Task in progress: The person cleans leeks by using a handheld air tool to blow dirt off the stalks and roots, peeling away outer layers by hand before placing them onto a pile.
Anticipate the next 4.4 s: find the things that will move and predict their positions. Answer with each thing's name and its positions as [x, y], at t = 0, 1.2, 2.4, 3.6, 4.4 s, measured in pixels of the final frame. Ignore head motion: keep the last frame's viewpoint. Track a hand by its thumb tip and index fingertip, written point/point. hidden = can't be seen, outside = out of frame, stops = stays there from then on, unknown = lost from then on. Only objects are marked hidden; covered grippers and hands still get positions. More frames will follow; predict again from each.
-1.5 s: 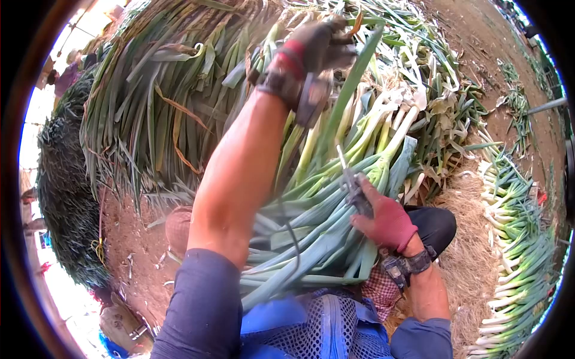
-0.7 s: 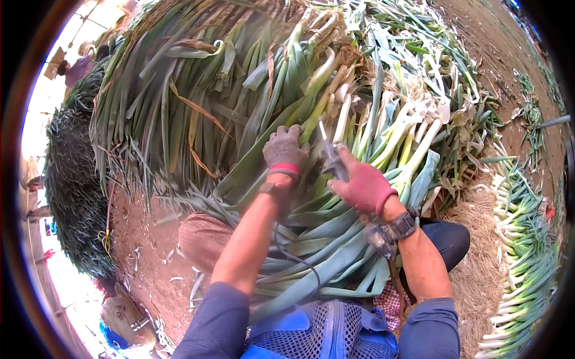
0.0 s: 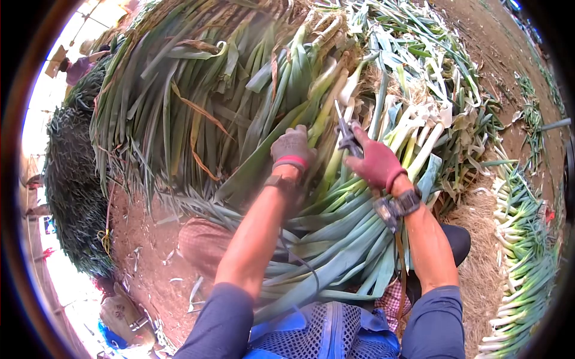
handheld air blow gun: [348, 136] [363, 159] [349, 108] [351, 170] [309, 79]
single leek: [316, 127] [345, 168] hidden hidden hidden
thick leek: hidden [306, 73] [305, 71] [298, 113] [278, 69]
left hand: [312, 148]/[300, 132] [323, 146]/[316, 146] [317, 122]/[302, 110] [287, 170]/[284, 152] [305, 100]/[274, 93]
right hand: [349, 157]/[359, 125] [361, 182]/[373, 144] [351, 123]/[359, 97] [357, 204]/[359, 154] [310, 97]/[320, 67]

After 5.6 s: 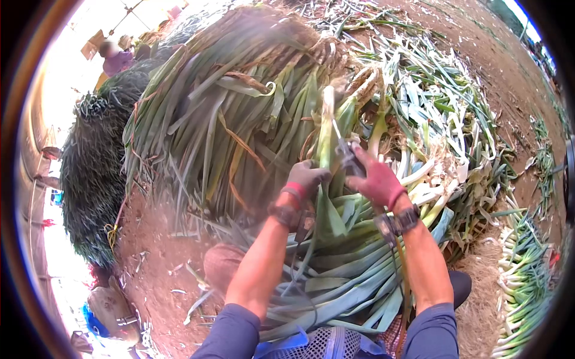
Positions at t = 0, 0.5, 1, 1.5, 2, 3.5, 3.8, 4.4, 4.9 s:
handheld air blow gun: [349, 157] [387, 201] [395, 201] [365, 202] [355, 201] [345, 220] [340, 169] [366, 195] [477, 273]
thick leek: [324, 151] [376, 201] [378, 212] [378, 212] [378, 212] [378, 212] hidden hidden hidden
slender leek: hidden hidden hidden [296, 133] [320, 155] [318, 170] [320, 175] [337, 195] [386, 202]
left hand: [326, 170]/[323, 167] [379, 215]/[373, 201] [331, 165]/[317, 150] [289, 158]/[286, 151] [324, 188]/[313, 191] [327, 186]/[313, 178] [327, 196]/[313, 187] [338, 220]/[328, 206] [391, 218]/[369, 209]
right hand: [352, 176]/[360, 143] [385, 226]/[395, 185] [391, 224]/[404, 186] [367, 229]/[376, 189] [359, 228]/[365, 184] [349, 248]/[354, 203] [341, 192]/[350, 156] [367, 218]/[377, 179] [471, 280]/[482, 264]

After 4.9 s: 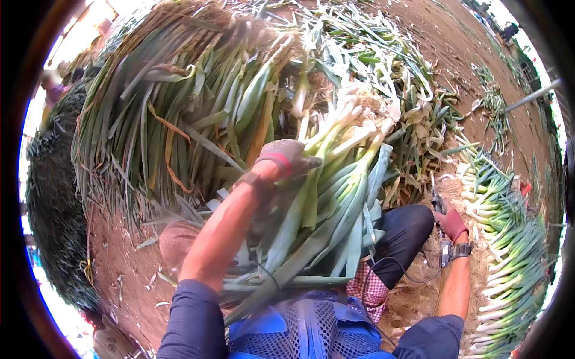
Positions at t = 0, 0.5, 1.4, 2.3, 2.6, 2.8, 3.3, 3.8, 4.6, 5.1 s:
slender leek: [313, 145] [326, 136] hidden hidden hidden hidden hidden hidden hidden hidden
bunch of white-stalked leeks: hidden hidden [293, 121] [306, 126] [310, 128] [313, 131] [312, 132] [278, 133] [292, 186] [258, 124]
left hand: [320, 159]/[299, 157] [331, 149]/[319, 134] [304, 132]/[299, 117] [310, 142]/[305, 121] [316, 150]/[308, 122] [316, 153]/[308, 124] [314, 163]/[302, 112] [297, 125]/[267, 100] [314, 214]/[311, 151] [276, 153]/[267, 113]
right hand: [433, 210]/[440, 194] [389, 162]/[390, 153] [342, 119]/[341, 126] [346, 113]/[336, 113] [335, 112]/[332, 107] [345, 104]/[339, 100] [348, 97]/[340, 79] [293, 113]/[287, 95] [364, 111]/[348, 75] [397, 175]/[386, 157]

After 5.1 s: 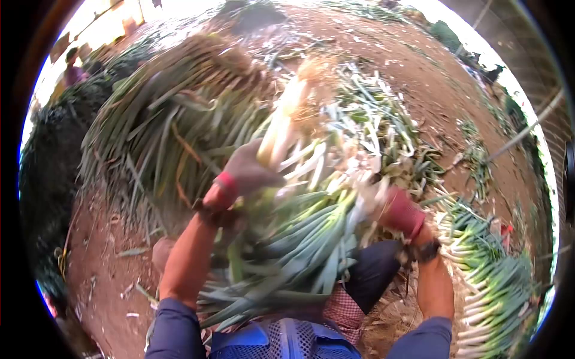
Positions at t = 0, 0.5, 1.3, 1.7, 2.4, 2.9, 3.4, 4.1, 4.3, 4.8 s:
bunch of white-stalked leeks: [270, 157] [277, 159] [272, 146] [304, 194] [471, 105] [446, 150] [459, 145] [442, 141] [450, 141] [455, 164]
left hand: [279, 179]/[276, 151] [288, 183]/[279, 158] [272, 163]/[261, 142] [319, 199]/[312, 177] [242, 199]/[238, 181] [355, 189]/[364, 162] [252, 203]/[247, 197] [356, 165]/[354, 160] [277, 176]/[271, 181] [257, 196]/[260, 183]
right hand: [367, 206]/[359, 193] [324, 185]/[323, 150] [436, 121]/[447, 89] [321, 182]/[313, 169] [524, 121]/[519, 109] [514, 157]/[505, 135] [532, 186]/[533, 163] [518, 203]/[521, 167] [528, 198]/[532, 167] [517, 208]/[522, 193]

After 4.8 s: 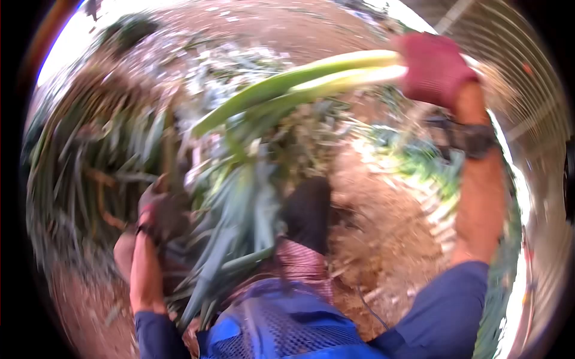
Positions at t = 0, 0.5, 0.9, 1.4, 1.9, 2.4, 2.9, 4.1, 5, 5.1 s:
handheld air blow gun: hidden hidden hidden hidden hidden hidden hidden [329, 190] [216, 150] [200, 157]
bunch of white-stalked leeks: [328, 76] [383, 100] [480, 220] [458, 200] [458, 200] [458, 200] hidden hidden hidden hidden
left hand: [168, 190]/[167, 177] [166, 192]/[166, 189] [170, 191]/[171, 188] [174, 184]/[175, 180] [181, 190]/[180, 184] [224, 172]/[216, 162] [229, 175]/[220, 166] [248, 171]/[229, 171] [212, 169]/[211, 166] [183, 163]/[190, 161]
right hand: [397, 72]/[396, 58] [444, 141]/[445, 136] [463, 224]/[460, 231] [453, 205]/[457, 211] [318, 228]/[323, 224] [310, 238]/[303, 234] [308, 217]/[313, 217] [338, 196]/[340, 199] [230, 163]/[232, 159] [218, 172]/[219, 165]

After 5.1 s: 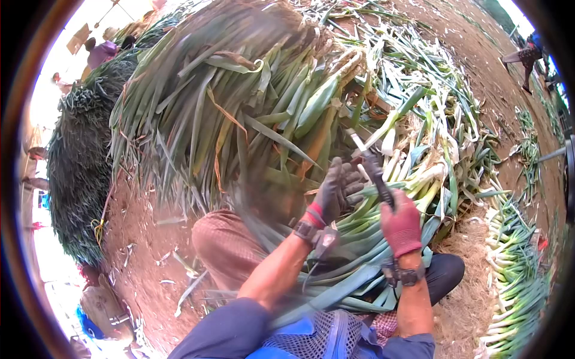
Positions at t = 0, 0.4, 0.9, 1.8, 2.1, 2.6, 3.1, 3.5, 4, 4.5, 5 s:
handheld air blow gun: [374, 171] [350, 175] [366, 174] [419, 196] [389, 210] [376, 176] [387, 152] [396, 212] [435, 212] [359, 197] [360, 158]
handful of unpeeled leeks: [318, 101] [318, 101] [325, 89] [393, 145] [358, 168] [358, 166] [358, 164] [370, 171] [414, 212] [413, 187] [413, 187]
thin leek: hidden hidden hidden hidden [370, 126] [370, 126] [370, 126] [370, 126] [370, 126] [351, 129] [346, 126]
left hand: [352, 167]/[357, 164] [351, 152]/[350, 152] [313, 108]/[309, 98] [386, 162]/[378, 159] [349, 179]/[341, 177] [352, 179]/[346, 176] [353, 179]/[348, 176] [358, 188]/[351, 183] [407, 235]/[400, 219] [338, 155]/[335, 146] [340, 151]/[335, 134]
right hand: [385, 201]/[389, 193] [342, 199]/[361, 167] [357, 201]/[372, 173] [404, 216]/[423, 195] [380, 240]/[401, 204] [376, 203]/[388, 171] [390, 172]/[398, 147] [391, 245]/[404, 208] [423, 226]/[451, 200] [354, 225]/[373, 185] [354, 178]/[372, 149]

